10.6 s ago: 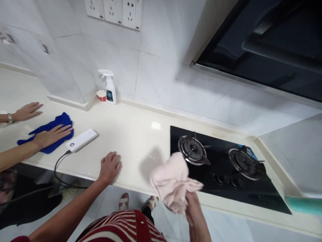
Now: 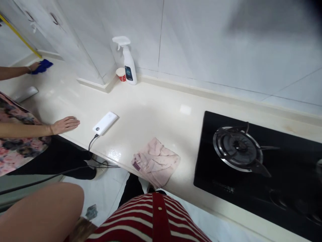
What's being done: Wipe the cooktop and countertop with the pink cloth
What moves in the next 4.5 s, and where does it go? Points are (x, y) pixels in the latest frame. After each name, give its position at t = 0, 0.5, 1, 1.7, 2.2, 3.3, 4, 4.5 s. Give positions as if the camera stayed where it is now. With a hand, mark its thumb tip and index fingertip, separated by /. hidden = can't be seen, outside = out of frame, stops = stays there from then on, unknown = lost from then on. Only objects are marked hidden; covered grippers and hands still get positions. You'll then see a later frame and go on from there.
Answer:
pink cloth: (156, 162) (156, 162) (154, 164) (183, 132) (190, 110) (172, 142) (130, 153) (166, 171)

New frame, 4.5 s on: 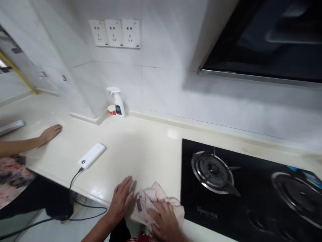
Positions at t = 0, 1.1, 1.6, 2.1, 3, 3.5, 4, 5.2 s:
pink cloth: (157, 207) (177, 167) (166, 151) (193, 141) (174, 149) (195, 203) outside (124, 191)
left hand: (131, 194)/(134, 181) (130, 178)/(130, 170) (130, 179)/(130, 171) (130, 179)/(130, 171) (129, 178)/(130, 171) (129, 177)/(130, 170) (130, 176)/(130, 169) (109, 175)/(121, 176)
right hand: (151, 223)/(147, 211) (177, 166)/(177, 159) (171, 149)/(170, 145) (189, 138)/(195, 136) (171, 157)/(172, 152) (203, 209)/(201, 208) outside (133, 177)/(123, 177)

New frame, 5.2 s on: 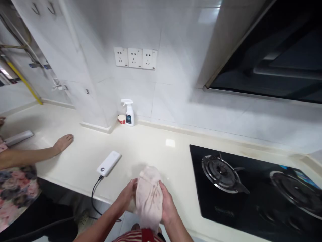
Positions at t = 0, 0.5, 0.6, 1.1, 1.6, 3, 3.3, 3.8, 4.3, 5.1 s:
pink cloth: (149, 196) (153, 204) (152, 204) (155, 205) (167, 152) (182, 172) (140, 194) (205, 227) (257, 235) (203, 194)
left hand: (133, 181)/(141, 183) (148, 198)/(146, 199) (150, 201)/(148, 200) (150, 200)/(152, 198) (155, 157)/(149, 146) (126, 188)/(127, 182) (127, 189)/(127, 180) (128, 186)/(128, 180) (128, 187)/(129, 181) (127, 188)/(128, 183)

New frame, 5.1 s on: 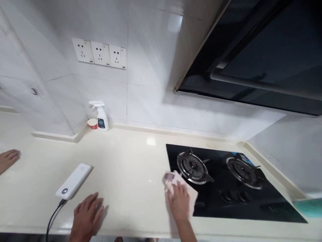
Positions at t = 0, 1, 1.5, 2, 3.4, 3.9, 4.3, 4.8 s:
pink cloth: (180, 192) (163, 167) (165, 141) (121, 135) (117, 181) (159, 142) (154, 160) (133, 204)
right hand: (170, 190)/(172, 185) (158, 169)/(161, 163) (158, 137)/(164, 137) (115, 140)/(117, 135) (119, 193)/(115, 181) (157, 146)/(159, 143) (152, 166)/(153, 160) (131, 221)/(130, 206)

